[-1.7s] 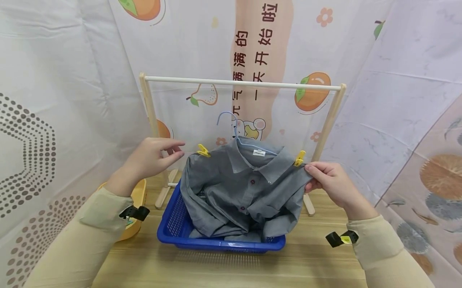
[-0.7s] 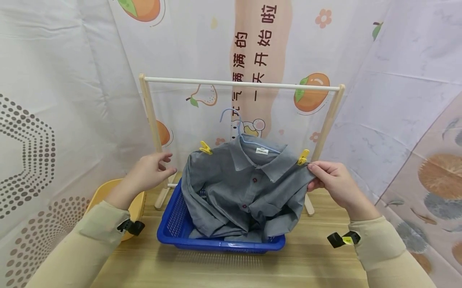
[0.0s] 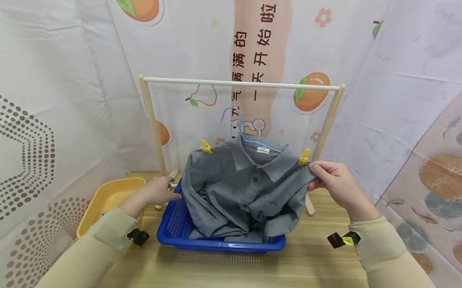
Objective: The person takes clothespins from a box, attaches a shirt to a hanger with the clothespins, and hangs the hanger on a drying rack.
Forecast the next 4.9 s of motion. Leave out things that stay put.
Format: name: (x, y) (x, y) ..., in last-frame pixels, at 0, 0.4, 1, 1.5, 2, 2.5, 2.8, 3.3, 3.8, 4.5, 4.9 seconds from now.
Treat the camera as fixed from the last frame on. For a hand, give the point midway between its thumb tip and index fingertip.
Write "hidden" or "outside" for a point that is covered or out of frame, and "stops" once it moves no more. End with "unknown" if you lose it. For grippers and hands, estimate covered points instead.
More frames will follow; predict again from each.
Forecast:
gray shirt pinned to a blue hanger with yellow clothespins: (245, 187) (247, 188) (250, 187) (259, 187) (268, 188) (275, 188) (277, 188) (280, 186) (281, 186) (284, 185) (284, 184)
blue plastic basket: (222, 220) (223, 220) (226, 221) (238, 222) (251, 223) (265, 224) (271, 224) (280, 226) stops
left hand: (174, 189) (173, 203) (176, 205) (187, 205) (201, 206) (211, 209) (216, 209) (225, 210) (227, 210) (227, 209) (226, 190)
right hand: (307, 171) (309, 172) (312, 171) (322, 168) (331, 167) (339, 167) (341, 166) (343, 166) (343, 164) (350, 163) (351, 163)

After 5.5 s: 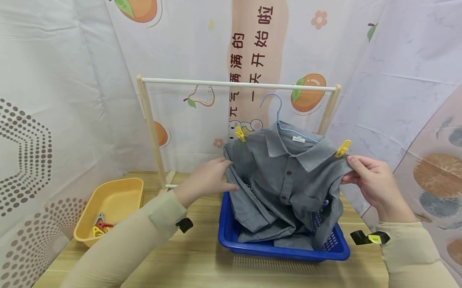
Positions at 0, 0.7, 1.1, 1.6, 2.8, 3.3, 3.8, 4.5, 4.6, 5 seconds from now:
left hand: (234, 177) (252, 194) (261, 211) (267, 224) (269, 237) (266, 233) (265, 229) (256, 232) (256, 231) (255, 227)

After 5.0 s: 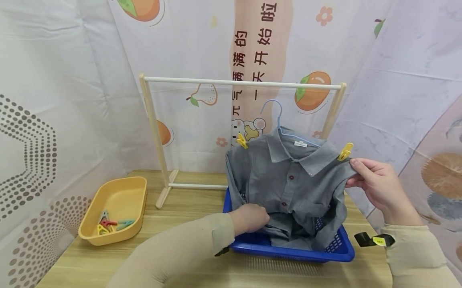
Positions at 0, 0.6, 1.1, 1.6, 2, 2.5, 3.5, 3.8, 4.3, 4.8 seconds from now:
gray shirt pinned to a blue hanger with yellow clothespins: (286, 186) (286, 184) (287, 181) (287, 180) (288, 179) (286, 178) (276, 177) (269, 174) (259, 171) (257, 172)
left hand: (257, 227) (259, 217) (255, 201) (251, 187) (245, 174) (231, 157) (186, 130) (168, 128) (143, 129) (141, 136)
right hand: (351, 165) (353, 164) (357, 161) (356, 160) (357, 161) (355, 161) (349, 160) (345, 159) (336, 158) (333, 158)

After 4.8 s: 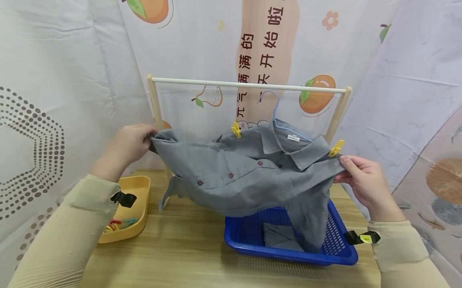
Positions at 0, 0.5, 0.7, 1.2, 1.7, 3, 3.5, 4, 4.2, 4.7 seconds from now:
left hand: (147, 136) (160, 160) (164, 170) (163, 171) (170, 164) (238, 170) (273, 208) (280, 230) (276, 236) (280, 232)
right hand: (338, 160) (334, 161) (332, 160) (331, 159) (328, 154) (323, 145) stops

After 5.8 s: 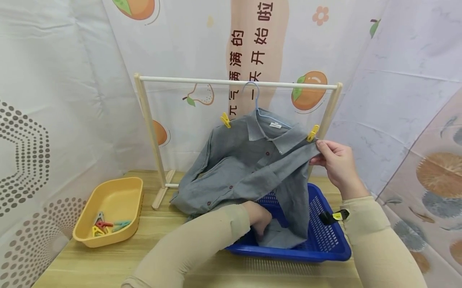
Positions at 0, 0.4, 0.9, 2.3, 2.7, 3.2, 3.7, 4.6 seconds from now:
left hand: (259, 239) (255, 233) (259, 225) (251, 196) (231, 183) (206, 176) (185, 170) (172, 199)

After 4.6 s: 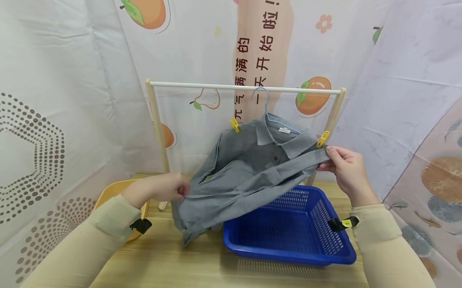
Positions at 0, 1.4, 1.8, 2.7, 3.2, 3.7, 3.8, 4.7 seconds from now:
left hand: (180, 199) (187, 208) (187, 190) (174, 146) (162, 133) stops

